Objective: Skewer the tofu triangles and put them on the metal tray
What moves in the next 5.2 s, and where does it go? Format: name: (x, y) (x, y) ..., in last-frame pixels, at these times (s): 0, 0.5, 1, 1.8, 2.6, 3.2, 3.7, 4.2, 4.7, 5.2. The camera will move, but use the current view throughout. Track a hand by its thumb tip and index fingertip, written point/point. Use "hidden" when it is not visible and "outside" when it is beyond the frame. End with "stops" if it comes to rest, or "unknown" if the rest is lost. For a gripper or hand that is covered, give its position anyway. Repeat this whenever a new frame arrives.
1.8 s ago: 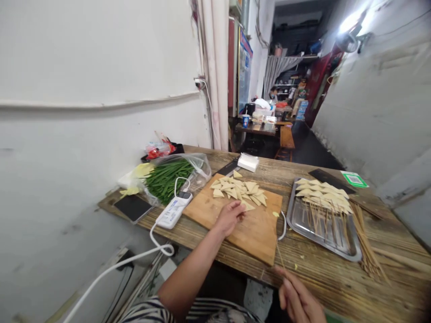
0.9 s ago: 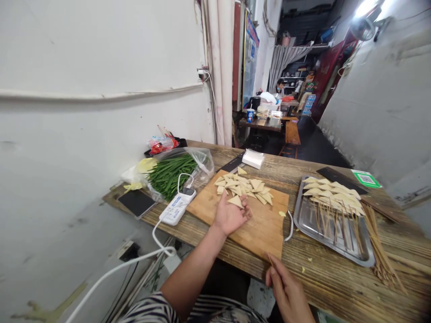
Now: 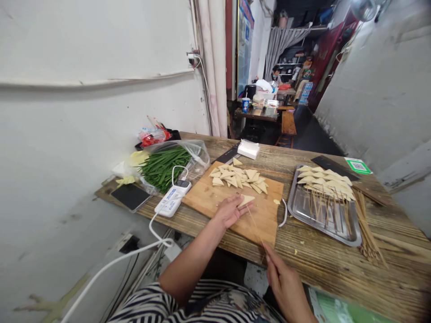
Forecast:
bamboo skewer: (259, 234) (259, 234) (260, 235) (260, 237) (260, 235) (259, 232) (258, 230) (257, 226) (259, 223) (265, 226)
tofu triangle: (246, 200) (246, 201) (248, 202) (251, 204) (253, 207) (254, 207) (254, 207) (254, 208) (259, 209) (259, 211)
left hand: (245, 198)/(244, 197) (245, 198)/(243, 197) (246, 199)/(245, 199) (250, 201)/(246, 202) (252, 203)/(250, 204) (253, 203)/(250, 206) (253, 203)/(249, 206) (254, 204)/(249, 207) (257, 205)/(253, 210) (238, 187)/(236, 181)
right hand: (268, 260)/(263, 242) (268, 260)/(262, 243) (269, 259)/(263, 244) (267, 255)/(261, 241) (265, 244)/(259, 230) (263, 243)/(258, 229) (261, 240)/(257, 227) (259, 234)/(256, 221) (257, 219)/(254, 216) (262, 220)/(257, 222)

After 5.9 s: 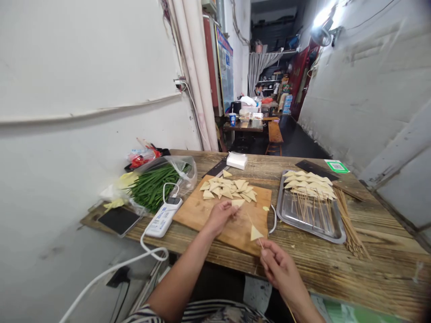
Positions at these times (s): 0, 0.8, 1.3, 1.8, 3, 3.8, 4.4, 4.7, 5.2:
bamboo skewer: (261, 246) (254, 244) (254, 243) (253, 241) (252, 238) (252, 238) (253, 232) stops
tofu triangle: (255, 233) (250, 232) (250, 231) (249, 229) (248, 228) (248, 228) (251, 220) (250, 221) (254, 225)
tofu triangle: (238, 204) (239, 206) (240, 207) (242, 209) (243, 212) (243, 212) (247, 207) stops
left hand: (236, 205)/(236, 203) (237, 207)/(238, 206) (238, 207)/(238, 208) (240, 208)/(240, 210) (242, 210)/(242, 210) (241, 208)/(242, 210) (245, 210)/(250, 211) (248, 216)/(251, 216) (250, 218)/(253, 221)
right hand: (262, 247)/(256, 243) (255, 248)/(251, 243) (255, 247)/(251, 243) (254, 244)/(250, 242) (253, 242)/(249, 239) (254, 246)/(250, 240) (255, 237)/(251, 234) stops

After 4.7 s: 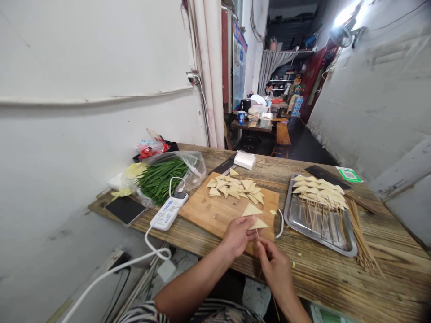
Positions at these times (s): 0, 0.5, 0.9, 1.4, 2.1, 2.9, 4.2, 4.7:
bamboo skewer: (259, 237) (261, 237) (257, 245) (262, 238) (259, 237) (262, 251) (261, 249) (260, 246)
tofu triangle: (259, 224) (262, 229) (254, 234) (259, 230) (257, 229) (261, 242) (260, 240) (259, 238)
tofu triangle: (252, 210) (253, 208) (250, 215) (254, 217) (252, 217) (256, 228) (254, 228) (253, 226)
left hand: (257, 219)/(260, 219) (259, 221)/(261, 225) (248, 208)/(249, 209) (234, 199)/(235, 196) (224, 185)/(222, 182) (247, 207)/(246, 209) stops
right hand: (260, 244)/(256, 240) (261, 242)/(256, 240) (259, 248)/(253, 246) (262, 243)/(258, 241) (261, 243)/(256, 241) (266, 258)/(260, 254) (265, 255)/(259, 251) (263, 251)/(258, 252)

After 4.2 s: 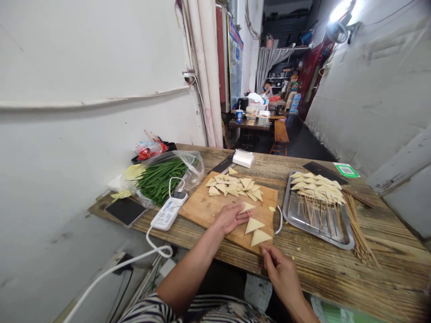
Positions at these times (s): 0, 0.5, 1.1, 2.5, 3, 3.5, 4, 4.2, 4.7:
bamboo skewer: (261, 245) (260, 242) (259, 244) (261, 238) (261, 238) (260, 240) (261, 240) (260, 239) (299, 226)
tofu triangle: (260, 237) (259, 234) (258, 235) (259, 229) (260, 230) (258, 232) (259, 232) (258, 232) (298, 217)
tofu triangle: (253, 225) (253, 223) (252, 224) (256, 218) (259, 219) (254, 220) (255, 220) (254, 219) (293, 205)
tofu triangle: (247, 207) (249, 207) (250, 208) (251, 206) (253, 207) (252, 208) (254, 208) (254, 208) (289, 195)
left hand: (246, 206)/(245, 207) (247, 205)/(248, 207) (249, 206)/(248, 207) (255, 213)/(257, 213) (257, 215)/(260, 215) (250, 206)/(252, 208) (253, 208)/(254, 210) (253, 208)/(253, 210) (240, 207)/(239, 201)
right hand: (264, 251)/(259, 248) (262, 247)/(258, 248) (262, 248)/(257, 250) (263, 243)/(258, 243) (263, 245)/(259, 243) (263, 247)/(257, 244) (263, 247)/(258, 244) (263, 246)/(258, 243) (303, 231)/(296, 228)

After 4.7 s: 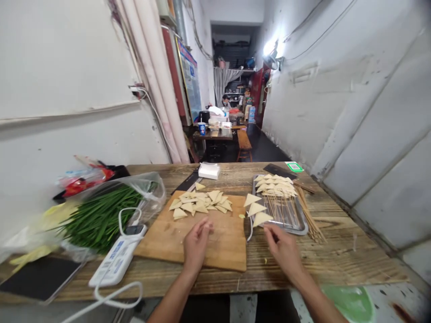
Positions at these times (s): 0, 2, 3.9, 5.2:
bamboo skewer: hidden (313, 224) (250, 262) (229, 248)
tofu triangle: hidden hidden (218, 220) (210, 215)
left hand: (208, 224)/(207, 217) (210, 229)/(209, 222) (215, 217)/(218, 217) (206, 214)/(208, 215)
right hand: (267, 230)/(262, 229) (318, 226)/(322, 232) (255, 271)/(248, 266) (239, 264)/(231, 252)

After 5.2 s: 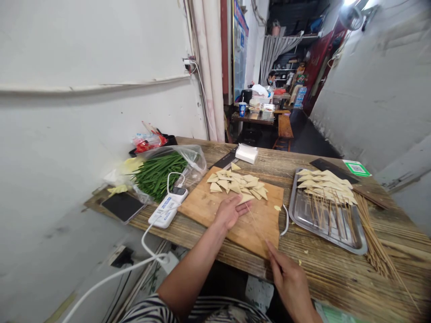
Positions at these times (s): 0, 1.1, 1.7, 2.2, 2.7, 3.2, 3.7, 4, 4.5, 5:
bamboo skewer: (263, 237) (262, 234) (258, 234) (256, 230) (254, 224) (255, 217) (261, 221) (263, 232) (257, 229) (256, 229)
tofu triangle: (246, 198) (249, 199) (248, 200) (248, 201) (249, 201) (252, 203) (257, 206) (257, 221) (253, 220) (253, 220)
left hand: (242, 196)/(244, 197) (246, 198)/(245, 200) (245, 196)/(245, 198) (245, 197)/(246, 198) (247, 197)/(249, 198) (248, 198)/(251, 201) (238, 194)/(240, 190) (243, 192)/(242, 192) (238, 190)/(237, 190) (238, 190)/(237, 191)
right hand: (272, 257)/(264, 241) (268, 250)/(261, 237) (265, 250)/(260, 239) (260, 246)/(255, 234) (258, 232)/(255, 222) (257, 222)/(252, 213) (263, 225)/(257, 216) (267, 243)/(260, 231) (264, 243)/(256, 233) (263, 242)/(255, 232)

